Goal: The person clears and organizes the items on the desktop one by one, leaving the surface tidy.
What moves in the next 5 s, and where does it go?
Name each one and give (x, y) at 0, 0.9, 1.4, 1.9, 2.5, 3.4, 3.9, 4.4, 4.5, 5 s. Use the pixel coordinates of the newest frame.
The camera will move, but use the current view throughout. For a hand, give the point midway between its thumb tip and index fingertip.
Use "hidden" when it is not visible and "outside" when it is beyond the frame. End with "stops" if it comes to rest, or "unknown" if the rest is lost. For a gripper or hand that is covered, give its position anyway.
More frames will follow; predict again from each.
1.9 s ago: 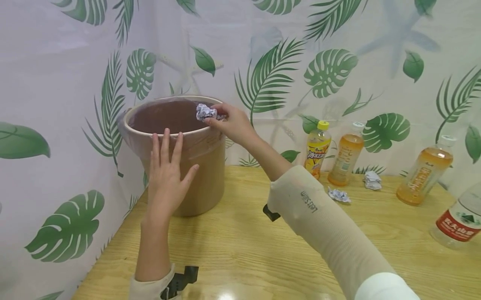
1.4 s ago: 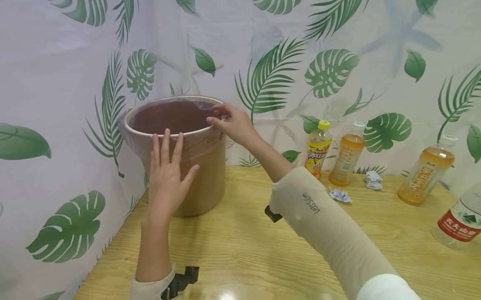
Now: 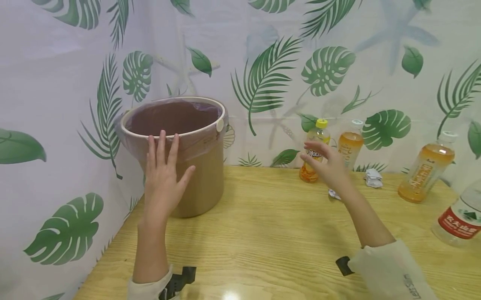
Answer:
crumpled white paper ball: (334, 194) (334, 194) (339, 192) (340, 193) (341, 194) (339, 192) (334, 184) (324, 180) (321, 179) (308, 178)
right hand: (305, 150) (341, 176) (338, 184) (336, 185) (336, 187) (335, 185) (330, 179) (322, 176) (319, 175) (309, 174)

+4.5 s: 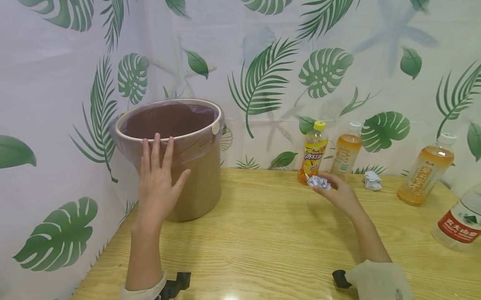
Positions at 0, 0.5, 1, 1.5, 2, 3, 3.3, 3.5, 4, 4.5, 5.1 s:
crumpled white paper ball: (318, 182) (306, 181) (298, 176) (285, 165) (267, 145) (209, 115) (200, 115) (199, 118) stops
right hand: (317, 177) (306, 177) (299, 172) (288, 162) (273, 145) (219, 118) (210, 118) (207, 121) stops

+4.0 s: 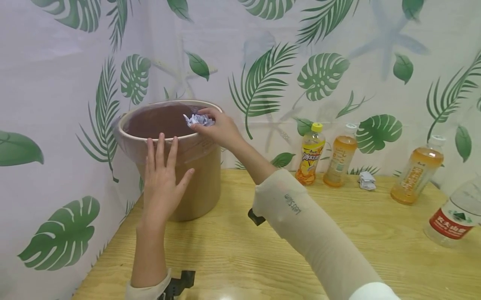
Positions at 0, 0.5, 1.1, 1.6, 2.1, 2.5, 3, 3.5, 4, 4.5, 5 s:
right hand: (207, 123) (207, 121) (208, 121) (209, 121) (210, 122) (231, 126) (278, 139) (331, 146) (366, 160) (366, 172) (364, 174)

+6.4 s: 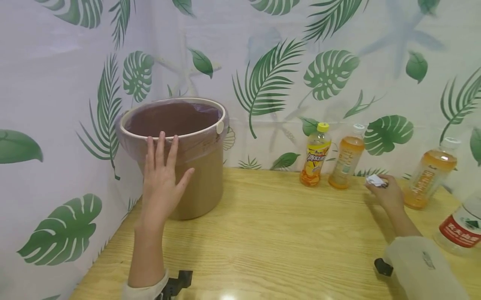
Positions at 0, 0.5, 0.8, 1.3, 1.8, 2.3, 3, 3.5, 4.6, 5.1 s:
crumpled white paper ball: (377, 182) (375, 178) (370, 175) (351, 170) (335, 162) (316, 153) (288, 140) (266, 128) (208, 105) (198, 112)
right hand: (369, 177) (368, 173) (363, 169) (347, 165) (333, 160) (315, 152) (291, 140) (272, 130) (219, 108) (210, 115)

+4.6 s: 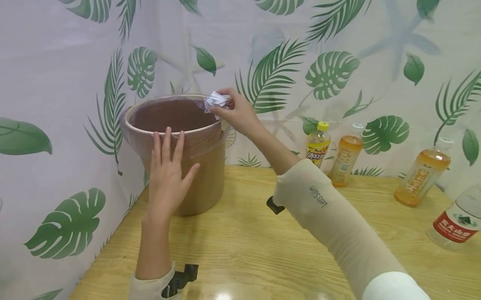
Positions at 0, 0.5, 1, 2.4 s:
crumpled white paper ball: (216, 102) (206, 109) (205, 112) hidden
right hand: (224, 106) (214, 113) (213, 115) (217, 117)

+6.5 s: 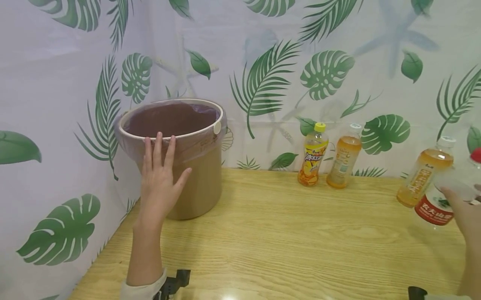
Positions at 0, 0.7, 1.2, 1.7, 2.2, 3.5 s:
clear water bottle with red label and cap: (447, 194) (407, 179) (382, 176) (365, 176) (347, 176) (307, 130)
right hand: (453, 181) (412, 169) (388, 165) (373, 167) (354, 168) (320, 126)

